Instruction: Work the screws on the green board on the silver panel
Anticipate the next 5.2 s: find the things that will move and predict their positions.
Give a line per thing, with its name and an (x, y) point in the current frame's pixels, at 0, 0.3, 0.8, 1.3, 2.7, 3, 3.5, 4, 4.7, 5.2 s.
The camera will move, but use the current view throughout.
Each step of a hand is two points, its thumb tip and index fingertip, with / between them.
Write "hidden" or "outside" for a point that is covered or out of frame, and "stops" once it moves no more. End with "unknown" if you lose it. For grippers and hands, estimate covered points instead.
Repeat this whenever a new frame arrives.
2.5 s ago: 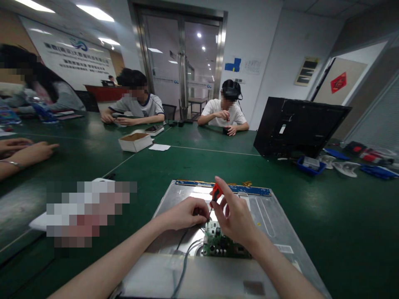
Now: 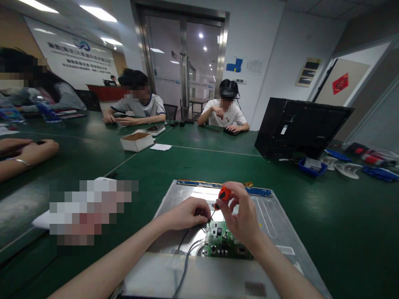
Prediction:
right hand: (221, 202)/(224, 189) (224, 200)/(220, 186) (220, 202)/(228, 187) (220, 201)/(226, 186) (223, 199)/(226, 183) (220, 200)/(228, 185) (223, 200)/(226, 183) (222, 199)/(221, 181) (223, 198)/(221, 184) (219, 202)/(229, 189)

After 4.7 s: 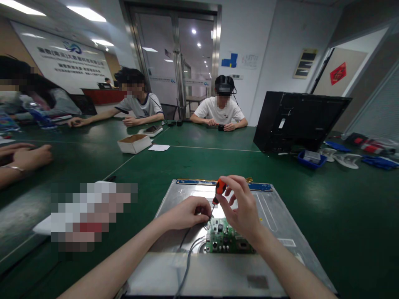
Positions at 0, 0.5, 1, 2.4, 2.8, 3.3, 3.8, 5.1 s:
right hand: (222, 195)/(219, 181) (218, 200)/(227, 186) (223, 195)/(220, 181) (220, 196)/(224, 182) (219, 197)/(224, 181) (224, 195)/(222, 180) (220, 197)/(226, 184) (221, 197)/(223, 184)

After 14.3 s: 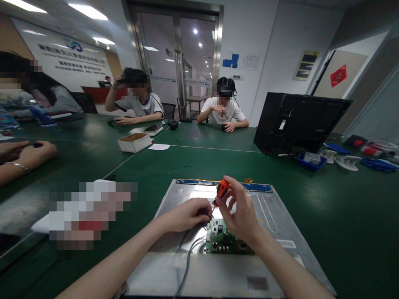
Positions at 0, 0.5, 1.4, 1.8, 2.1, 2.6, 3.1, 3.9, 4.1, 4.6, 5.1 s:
orange and black screwdriver: (221, 193) (225, 194) (232, 187) (230, 188) (232, 187) (237, 194) (232, 202) (232, 205) (231, 205) (231, 218) (227, 218)
left hand: (209, 220)/(210, 219) (209, 220)/(210, 220) (207, 209)/(214, 201) (202, 205)/(204, 208) (202, 203)/(205, 204) (206, 240)/(209, 240) (204, 255)/(210, 255) (207, 254)/(210, 256) (206, 254)/(210, 257) (207, 255)/(212, 257) (209, 254)/(213, 255)
right hand: (219, 201)/(223, 179) (222, 198)/(227, 179) (229, 193)/(236, 175) (228, 193)/(235, 174) (229, 193)/(236, 174) (233, 200)/(242, 178) (228, 212)/(235, 188) (228, 214)/(237, 190) (228, 215)/(236, 191) (228, 229)/(241, 201) (224, 229)/(234, 201)

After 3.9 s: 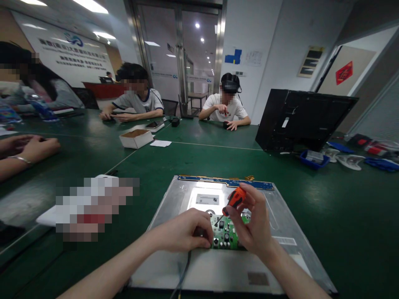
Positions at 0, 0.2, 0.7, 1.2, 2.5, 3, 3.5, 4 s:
orange and black screwdriver: (234, 201) (233, 201) (233, 214) (229, 214) (222, 219) stops
right hand: (230, 211)/(239, 187) (230, 212)/(239, 187) (230, 225)/(243, 197) (226, 225)/(237, 197) (219, 229)/(224, 204) stops

